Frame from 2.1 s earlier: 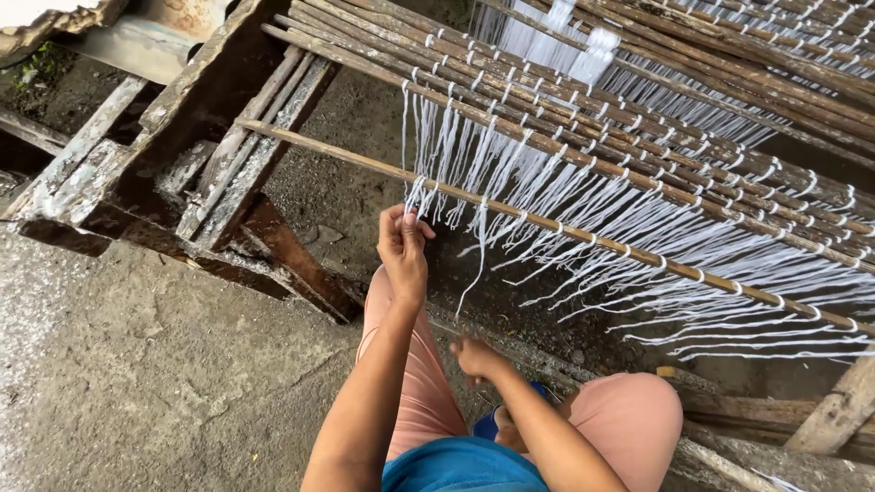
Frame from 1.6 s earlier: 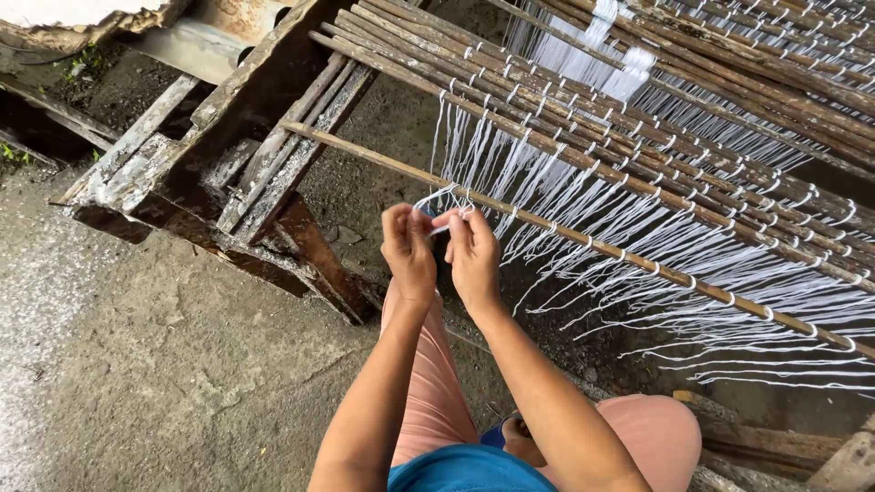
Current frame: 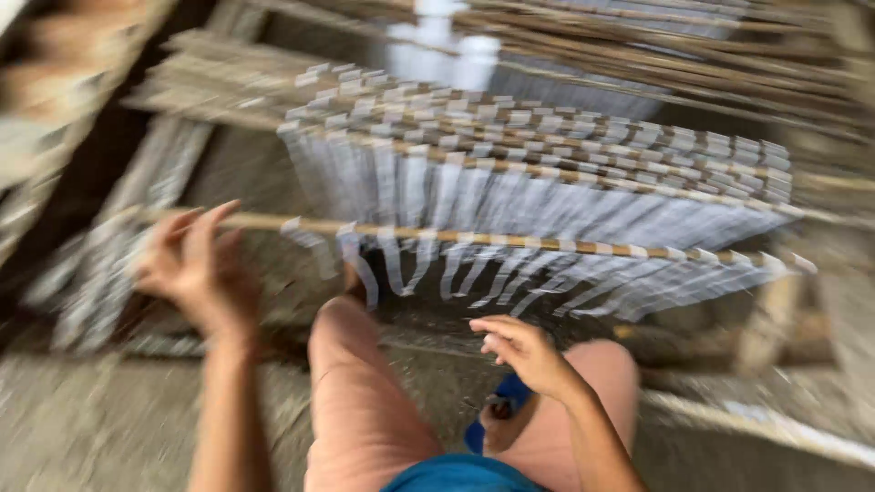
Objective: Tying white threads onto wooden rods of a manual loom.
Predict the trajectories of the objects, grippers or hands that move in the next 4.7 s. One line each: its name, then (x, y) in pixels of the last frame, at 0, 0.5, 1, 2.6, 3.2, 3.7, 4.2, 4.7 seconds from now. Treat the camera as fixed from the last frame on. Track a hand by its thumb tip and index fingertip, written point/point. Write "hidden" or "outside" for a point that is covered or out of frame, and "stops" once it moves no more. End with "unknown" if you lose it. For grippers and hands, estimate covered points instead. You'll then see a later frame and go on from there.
golden-brown wooden rod with tied threads: (485, 239) (461, 207) (511, 180) stops
thin grey-brown wooden rod: hidden hidden hidden (558, 198) (489, 217) (488, 217) (494, 220) (503, 214)
bundle of white threads: hidden hidden hidden (494, 288) (448, 265) (450, 259) (457, 265) (475, 253)
right hand: (489, 339)/(472, 326) (830, 256)/(837, 235) (828, 188)/(859, 155) (707, 234)/(688, 209) (638, 233)/(639, 224) (836, 237)/(839, 222) (816, 263)/(804, 223) (820, 248)/(834, 221)

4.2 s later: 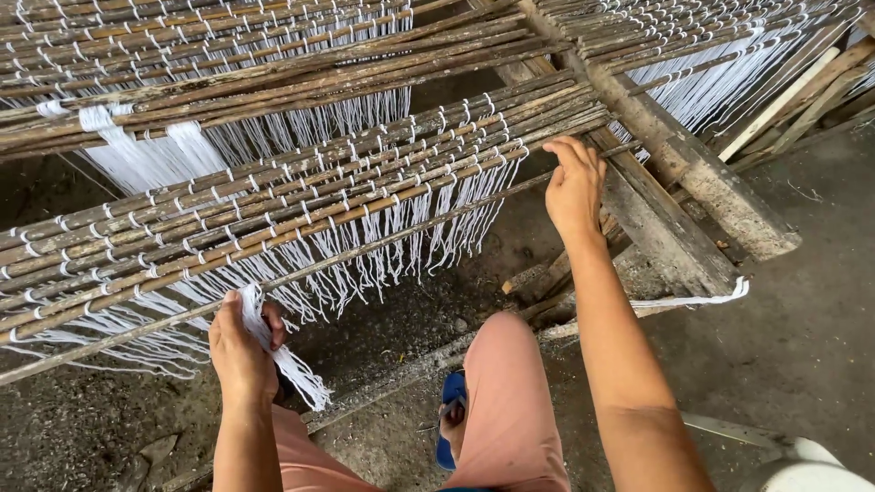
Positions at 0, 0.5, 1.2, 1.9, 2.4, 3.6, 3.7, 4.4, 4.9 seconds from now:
bundle of white threads: (273, 344) (284, 323) (287, 323) (278, 322) (275, 318) (241, 340) (241, 341) (265, 328) (252, 335)
left hand: (233, 295)/(257, 311) (248, 285)/(284, 270) (277, 305)/(283, 303) (270, 305)/(281, 307) (269, 307)/(279, 311) (234, 314)/(240, 325) (233, 317)/(238, 330) (253, 308)/(262, 309) (239, 320)/(249, 321)
right hand: (569, 173)/(544, 147) (559, 164)/(553, 140) (313, 291)/(298, 287) (330, 269)/(320, 275) (277, 301)/(278, 292) (513, 197)/(514, 206) (525, 193)/(522, 201) (425, 322)/(427, 337) (272, 291)/(270, 289)

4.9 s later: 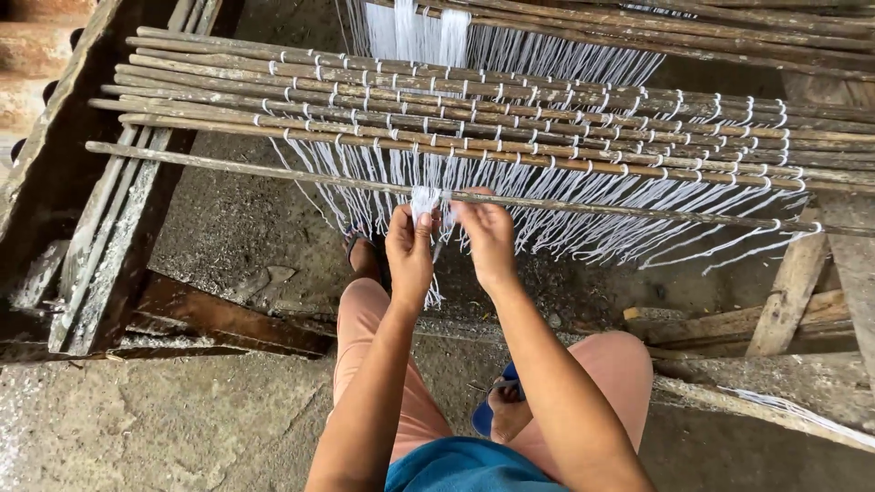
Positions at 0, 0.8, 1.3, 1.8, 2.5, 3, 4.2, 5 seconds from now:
left hand: (423, 214)/(429, 219) (429, 214)/(440, 223) (421, 200)/(433, 202) (415, 204)/(420, 208) (424, 210)/(430, 214) (420, 215)/(424, 216) (421, 221)/(426, 235) (423, 225)/(431, 239)
right hand: (455, 204)/(454, 201) (437, 208)/(440, 202) (483, 205)/(479, 212) (672, 217)/(648, 223) (550, 297)/(547, 306) (428, 207)/(427, 206) (504, 212)/(496, 215) (496, 215)/(484, 223)

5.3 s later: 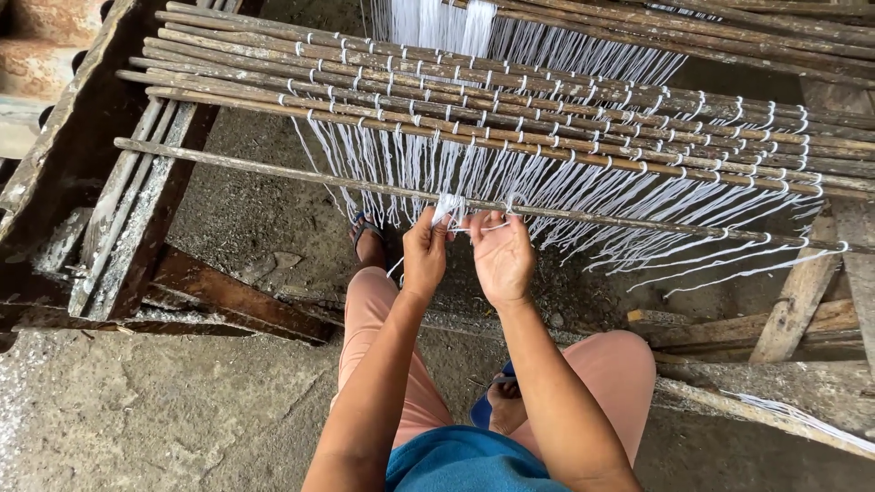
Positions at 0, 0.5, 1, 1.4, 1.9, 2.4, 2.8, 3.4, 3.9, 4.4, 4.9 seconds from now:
bundle of white threads: (444, 219) (443, 220) (443, 219) (445, 220) (423, 234) (416, 229) (417, 231) (425, 215) (426, 218) (427, 223) (427, 232)
left hand: (444, 216)/(449, 233) (445, 211)/(459, 225) (440, 214)/(450, 230) (446, 226)/(449, 219) (435, 217)/(440, 219) (425, 212)/(438, 218) (429, 215)/(441, 222) (429, 219)/(436, 218) (422, 222)/(428, 220) (431, 220)/(433, 226) (435, 222)/(437, 228)
right hand: (518, 215)/(500, 218) (478, 238)/(467, 251) (467, 302)/(461, 319) (447, 227)/(452, 215) (529, 218)/(522, 213) (649, 230)/(626, 242) (648, 229)/(605, 250) (485, 351)/(493, 360) (455, 206)/(455, 205) (437, 226)/(435, 195) (440, 216)/(440, 209)

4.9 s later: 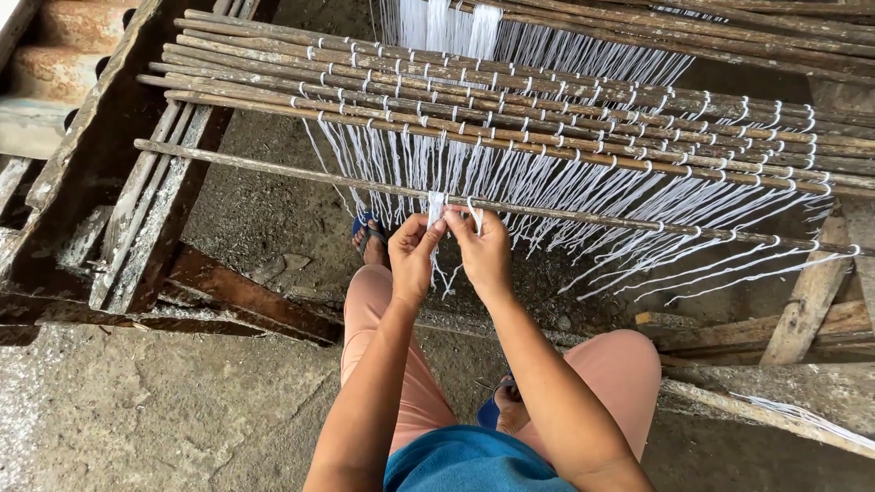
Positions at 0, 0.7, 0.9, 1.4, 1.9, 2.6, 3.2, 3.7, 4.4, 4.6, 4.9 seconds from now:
bundle of white threads: (436, 230) (431, 232) (429, 231) (429, 231) (426, 227) (434, 218) (434, 222) (410, 233) (413, 218) stops
left hand: (444, 219)/(446, 225) (440, 219)/(444, 222) (437, 219)/(440, 221) (439, 223)/(441, 226) (430, 222)/(432, 225) (421, 217)/(433, 221) (425, 218)/(438, 224) (394, 206)/(407, 215) (405, 211)/(418, 221) stops
right hand: (448, 213)/(449, 207) (586, 225)/(565, 234) (594, 223)/(570, 232) (607, 219)/(570, 236) (517, 311)/(513, 321) (447, 205)/(447, 206) (433, 226)/(439, 214) (498, 219)/(484, 201) (532, 208)/(503, 226) (521, 216)/(493, 239) (473, 302)/(479, 323)

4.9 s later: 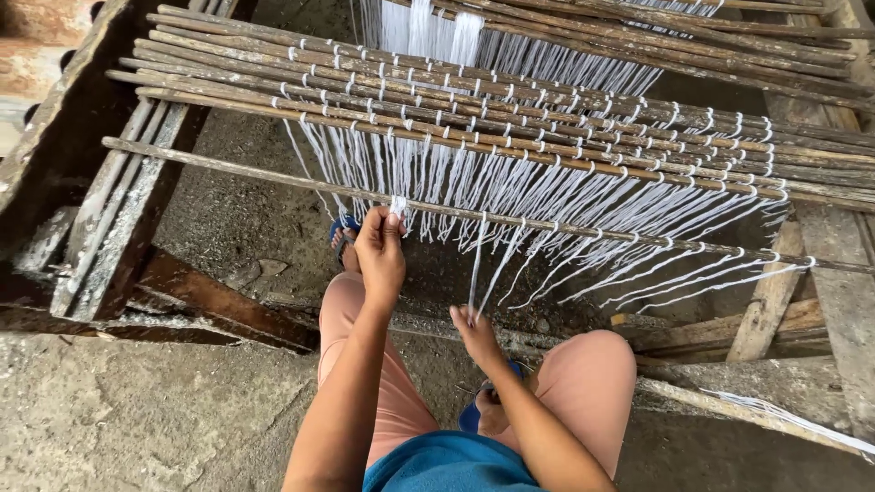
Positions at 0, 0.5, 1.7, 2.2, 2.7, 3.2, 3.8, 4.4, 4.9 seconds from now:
bundle of white threads: (396, 219) (393, 222) (385, 237) (353, 231) (360, 226) (354, 225) (357, 230) (356, 225) (351, 226)
left hand: (389, 214)/(401, 224) (383, 226)/(397, 230) (382, 234)/(388, 237) (348, 212)/(357, 218) (349, 233)/(357, 226) (350, 228)/(359, 226) (360, 229)/(367, 227) (348, 232)/(356, 228) (346, 226)/(353, 229)
right hand: (452, 306)/(459, 327) (424, 257)/(417, 264) (403, 230)/(404, 231) (417, 237)/(413, 228) (398, 209)/(398, 205) (409, 220)/(392, 220) (427, 237)/(400, 262) (393, 316)/(394, 334) (395, 235)/(384, 245)

